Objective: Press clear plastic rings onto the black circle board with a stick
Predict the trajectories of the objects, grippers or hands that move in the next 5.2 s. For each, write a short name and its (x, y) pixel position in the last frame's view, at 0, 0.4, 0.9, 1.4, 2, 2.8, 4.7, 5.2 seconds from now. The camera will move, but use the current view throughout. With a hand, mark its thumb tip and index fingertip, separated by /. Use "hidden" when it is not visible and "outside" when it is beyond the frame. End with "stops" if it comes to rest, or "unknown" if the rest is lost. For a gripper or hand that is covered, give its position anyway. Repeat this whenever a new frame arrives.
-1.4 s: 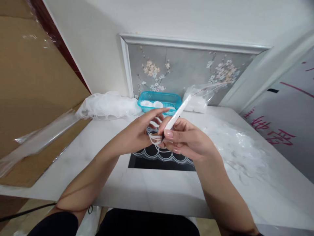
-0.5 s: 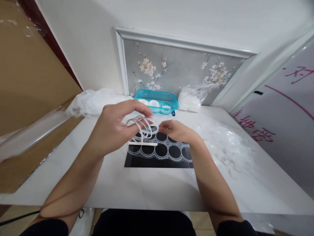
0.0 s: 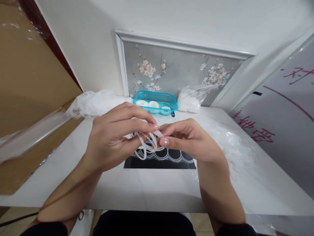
small bunch of clear plastic rings: (147, 143) (148, 147) (149, 146) (148, 151) (154, 150) (147, 144) (151, 138) (149, 139)
left hand: (157, 130)/(161, 136) (156, 131)/(151, 138) (153, 131)/(149, 143) (155, 139)/(160, 147) (155, 138)/(156, 149) (153, 124)/(150, 131) (164, 133)/(149, 147) (164, 134)/(147, 148)
right hand: (159, 144)/(157, 148) (164, 151)/(159, 157) (168, 138)/(167, 138) (156, 150)/(154, 145) (217, 102)/(213, 111) (157, 154)/(138, 143) (171, 138)/(159, 124) (174, 135)/(163, 127)

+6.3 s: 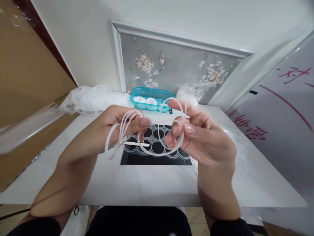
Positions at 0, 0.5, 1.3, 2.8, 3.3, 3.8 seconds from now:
small bunch of clear plastic rings: (149, 131) (154, 135) (160, 138) (166, 138) (165, 141) (166, 144)
left hand: (156, 120)/(141, 140) (166, 129)/(147, 148) (169, 142)/(158, 155) (173, 150)/(169, 150) (176, 152)/(164, 158) unknown
right hand: (176, 126)/(159, 105) (189, 118)/(182, 102) (177, 109)/(177, 108) (175, 113)/(160, 100) (178, 111)/(161, 102) (180, 109)/(165, 103)

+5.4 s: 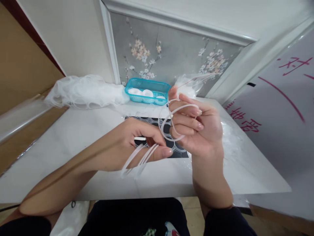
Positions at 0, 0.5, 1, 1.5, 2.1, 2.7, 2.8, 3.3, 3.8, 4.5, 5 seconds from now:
small bunch of clear plastic rings: (163, 134) (163, 134) (163, 135) (163, 137) (163, 137) (163, 137) (163, 137) (164, 137) (163, 132) (149, 127) (144, 124)
left hand: (173, 153)/(161, 158) (173, 152)/(158, 160) (174, 155)/(155, 160) (175, 160)/(158, 164) (174, 158)/(159, 163) (176, 160)/(162, 165) (176, 161)/(162, 164) (173, 159)/(161, 164) (168, 147)/(159, 154) (152, 119)/(147, 120) (138, 124)/(145, 125)
right hand: (178, 95)/(167, 94) (178, 91)/(175, 92) (178, 89)/(174, 91) (174, 91)/(169, 91) (172, 92)/(166, 91) (171, 95)/(168, 90) (171, 95)/(168, 91) (170, 96)/(166, 94) (171, 96)/(166, 96) (162, 101)/(160, 101) (135, 136)/(151, 123)

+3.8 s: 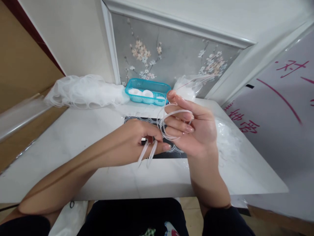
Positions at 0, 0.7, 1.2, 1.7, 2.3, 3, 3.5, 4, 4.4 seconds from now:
small bunch of clear plastic rings: (164, 132) (151, 127) (145, 124) (151, 109) (147, 107) (129, 82) hidden hidden hidden
left hand: (169, 147)/(160, 154) (154, 119)/(148, 120) (139, 125)/(146, 125) (146, 107)/(143, 112) (146, 110)/(146, 115) (120, 116)/(123, 111) (117, 112)/(119, 108) stops
right hand: (173, 97)/(167, 97) (164, 102)/(162, 102) (136, 137)/(152, 124) (152, 115)/(153, 102) (150, 109)/(145, 98) (124, 82)/(125, 82) unknown

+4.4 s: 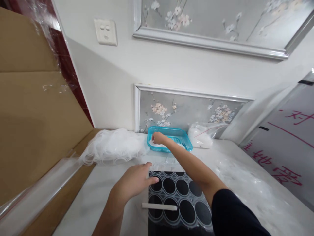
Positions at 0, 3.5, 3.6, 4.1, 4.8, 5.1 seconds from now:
left hand: (156, 178)/(153, 165) (161, 145)/(161, 142) (161, 146)/(160, 143) (157, 146)/(157, 144) stops
right hand: (151, 143)/(152, 140) (200, 149)/(192, 141) (204, 148)/(196, 141) (177, 144)/(176, 140) (170, 149)/(170, 147) (170, 148)/(170, 147)

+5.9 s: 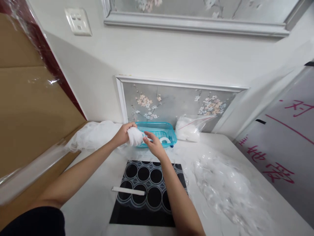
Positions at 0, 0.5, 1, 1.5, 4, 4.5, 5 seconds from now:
thick bundle of clear plastic rings: (135, 136) (118, 170) (121, 186) (131, 192) (117, 210) (120, 215) (140, 197)
left hand: (136, 132)/(135, 132) (128, 160)/(126, 156) (128, 185)/(134, 167) (134, 188)/(143, 178) (124, 204)/(125, 191) (136, 204)/(130, 199) (142, 191)/(148, 184)
right hand: (142, 137)/(142, 133) (123, 172)/(132, 167) (115, 205)/(128, 182) (131, 204)/(141, 194) (141, 206)/(140, 217) (147, 192)/(146, 199) (124, 213)/(145, 191)

